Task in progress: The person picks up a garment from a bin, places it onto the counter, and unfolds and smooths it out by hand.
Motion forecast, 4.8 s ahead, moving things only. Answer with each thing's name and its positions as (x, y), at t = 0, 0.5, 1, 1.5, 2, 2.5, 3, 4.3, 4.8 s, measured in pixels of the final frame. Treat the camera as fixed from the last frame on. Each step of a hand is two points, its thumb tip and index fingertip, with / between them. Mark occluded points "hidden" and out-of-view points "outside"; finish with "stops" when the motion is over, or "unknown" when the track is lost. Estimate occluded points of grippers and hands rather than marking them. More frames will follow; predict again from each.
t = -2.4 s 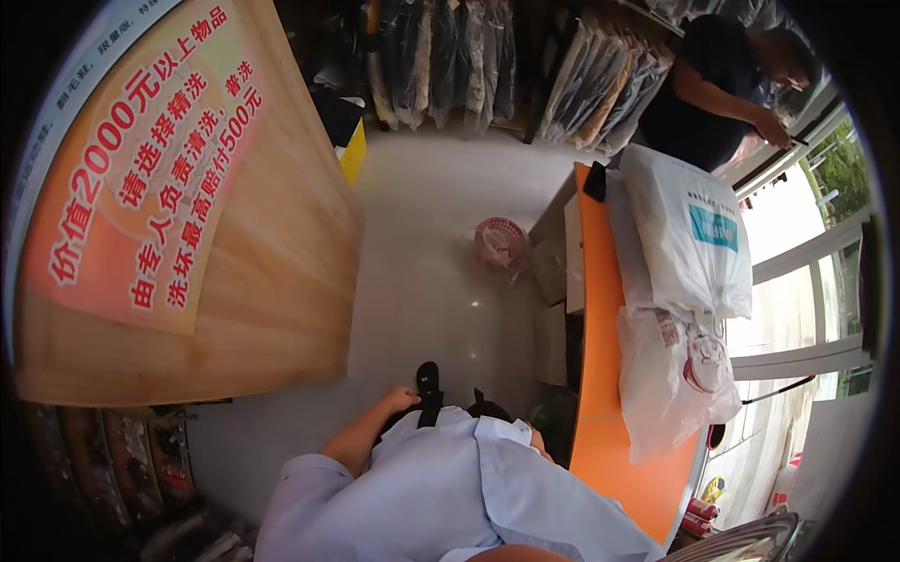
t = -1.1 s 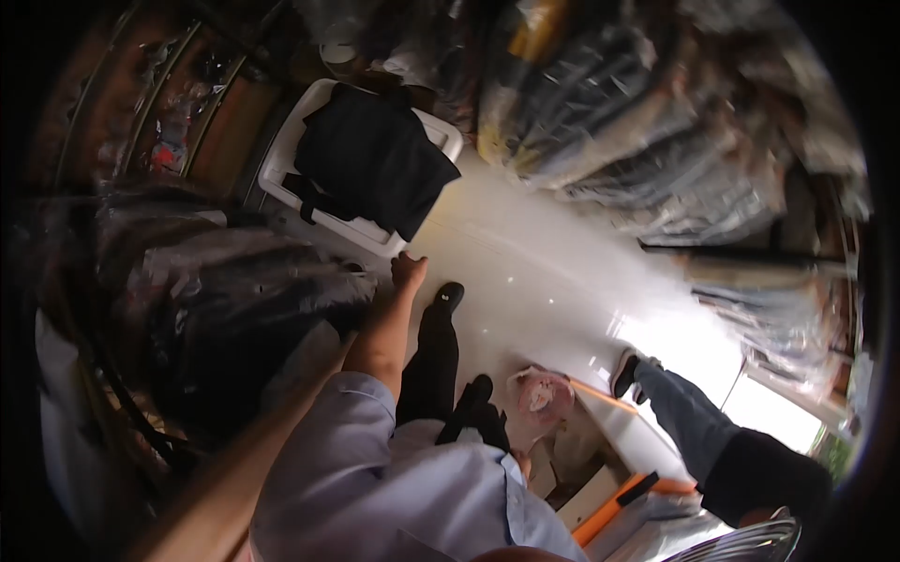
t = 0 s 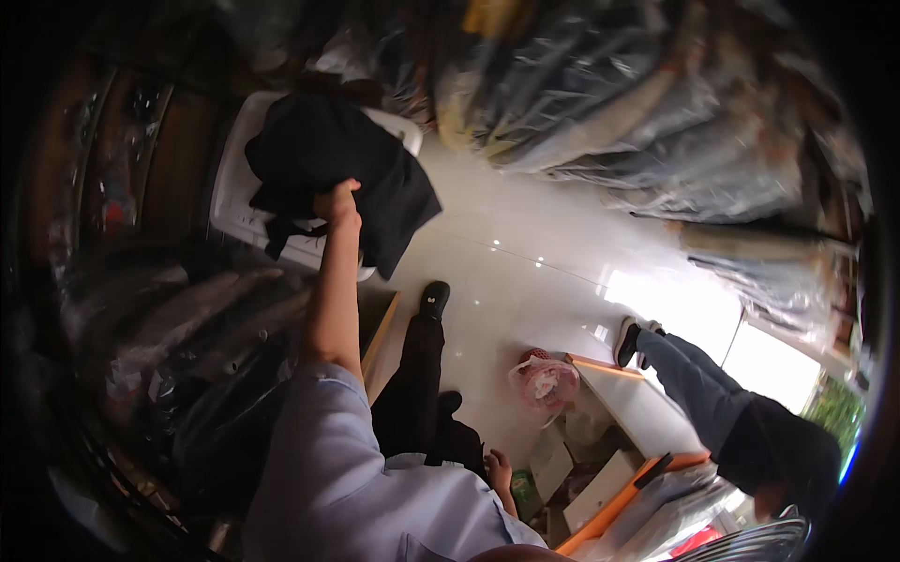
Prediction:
black belted coat: (342, 171) (583, 496) outside outside outside outside outside outside outside
left hand: (355, 185)/(331, 182) (535, 555)/(555, 526) outside outside outside outside outside outside outside
right hand: (486, 458)/(489, 451) (542, 488)/(528, 464) outside/(509, 554) outside outside outside outside outside outside

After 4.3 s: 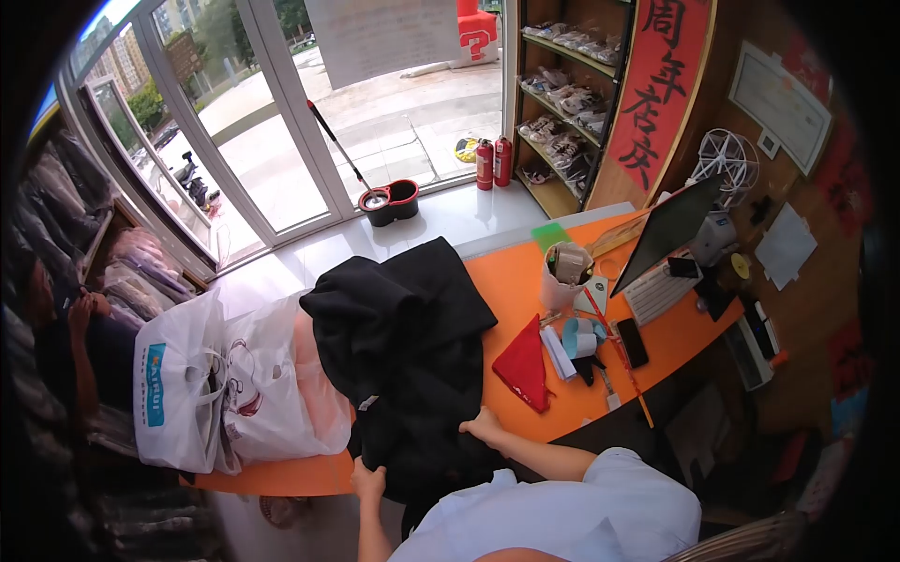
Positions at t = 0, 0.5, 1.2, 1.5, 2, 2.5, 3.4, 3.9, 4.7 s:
black belted coat: (405, 365) (399, 376) (403, 387) (401, 390) (389, 374) (399, 382) (399, 395) (388, 405) (370, 418)
left hand: (380, 469)/(361, 456) (334, 458)/(324, 438) (400, 473)/(379, 452) (396, 472)/(381, 459) (391, 473)/(379, 460) (381, 473)/(372, 460) (355, 474)/(345, 468) (337, 494)/(346, 482) (159, 557)/(130, 527)
right hand: (458, 428)/(474, 408) (451, 417)/(450, 407) (428, 406)/(436, 378) (402, 392)/(403, 360) (392, 244)/(395, 234) (433, 419)/(432, 388) (489, 425)/(498, 414) (475, 421)/(483, 411) (506, 390)/(514, 379)

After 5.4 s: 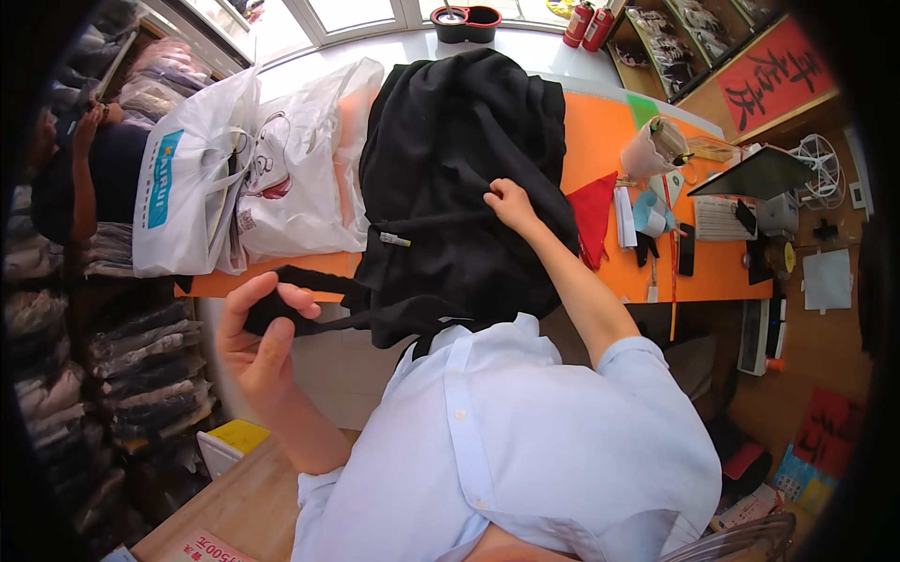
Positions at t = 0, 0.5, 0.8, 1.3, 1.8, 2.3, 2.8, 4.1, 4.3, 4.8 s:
black belted coat: (464, 194) (467, 195) (466, 191) (438, 165) (448, 176) (435, 177) (418, 183) (454, 172) (455, 167) (457, 159)
left hand: (283, 327)/(264, 270) (261, 242)/(249, 214) (328, 243)/(311, 203) (385, 338)/(383, 261) (440, 195)/(441, 161) (434, 265)/(426, 241) (432, 280)/(407, 229) (433, 282)/(426, 270) (431, 289)/(428, 281) (438, 281)/(438, 278)
right hand: (493, 201)/(498, 195) (713, 175)/(713, 162) (791, 186)/(776, 148) (434, 222)/(425, 184) (425, 274)/(419, 273) (461, 217)/(445, 229) (457, 278)/(441, 266) (465, 274)/(467, 259) (464, 273)/(466, 255) (476, 274)/(475, 252)

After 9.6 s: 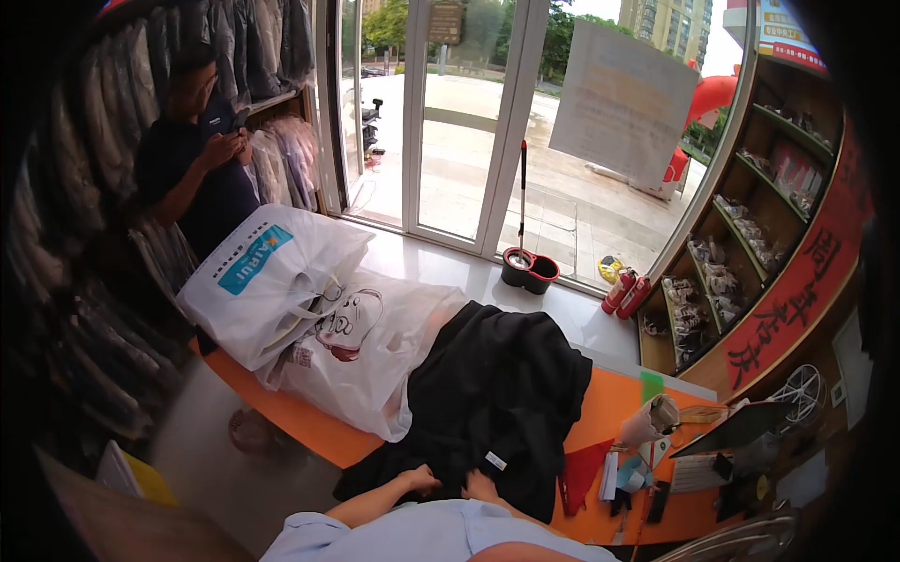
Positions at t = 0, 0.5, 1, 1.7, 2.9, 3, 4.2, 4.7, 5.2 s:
left hand: (443, 486)/(432, 490) (467, 473)/(451, 468) (442, 461)/(438, 452) (429, 470)/(430, 453) stops
right hand: (460, 486)/(465, 474) (454, 478)/(456, 471) (453, 476)/(456, 464) (459, 465)/(457, 442) stops

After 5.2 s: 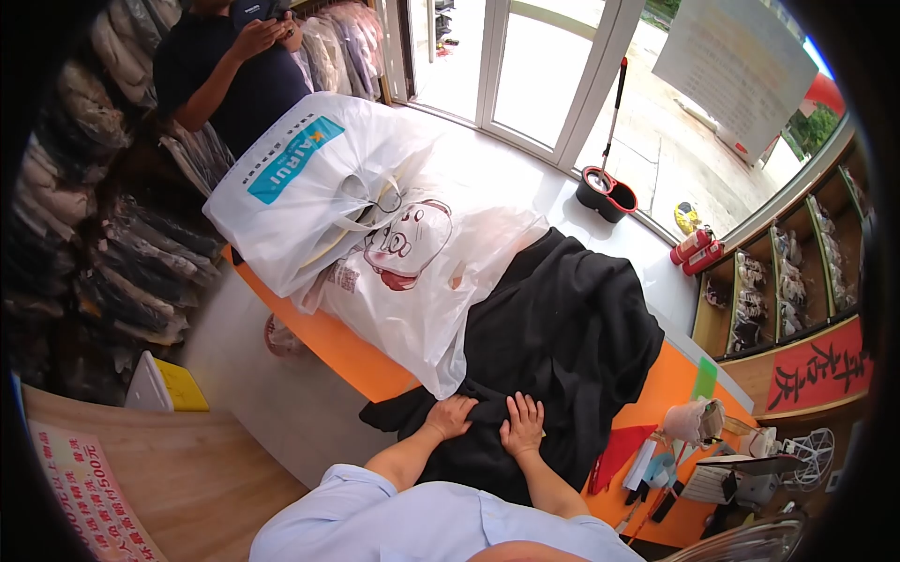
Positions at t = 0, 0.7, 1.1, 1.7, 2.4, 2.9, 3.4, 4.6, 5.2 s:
black belted coat: (551, 358) (542, 360) (540, 365) (544, 365) (533, 380) (529, 389) (527, 395) (540, 371) (539, 368)
left hand: (471, 421)/(475, 403) (471, 421)/(475, 403) (472, 423)/(475, 402) (471, 423)/(475, 403) (434, 415)/(421, 389) (424, 428)/(414, 408) (464, 448)/(475, 424) (471, 455)/(471, 427) (471, 456)/(470, 428)

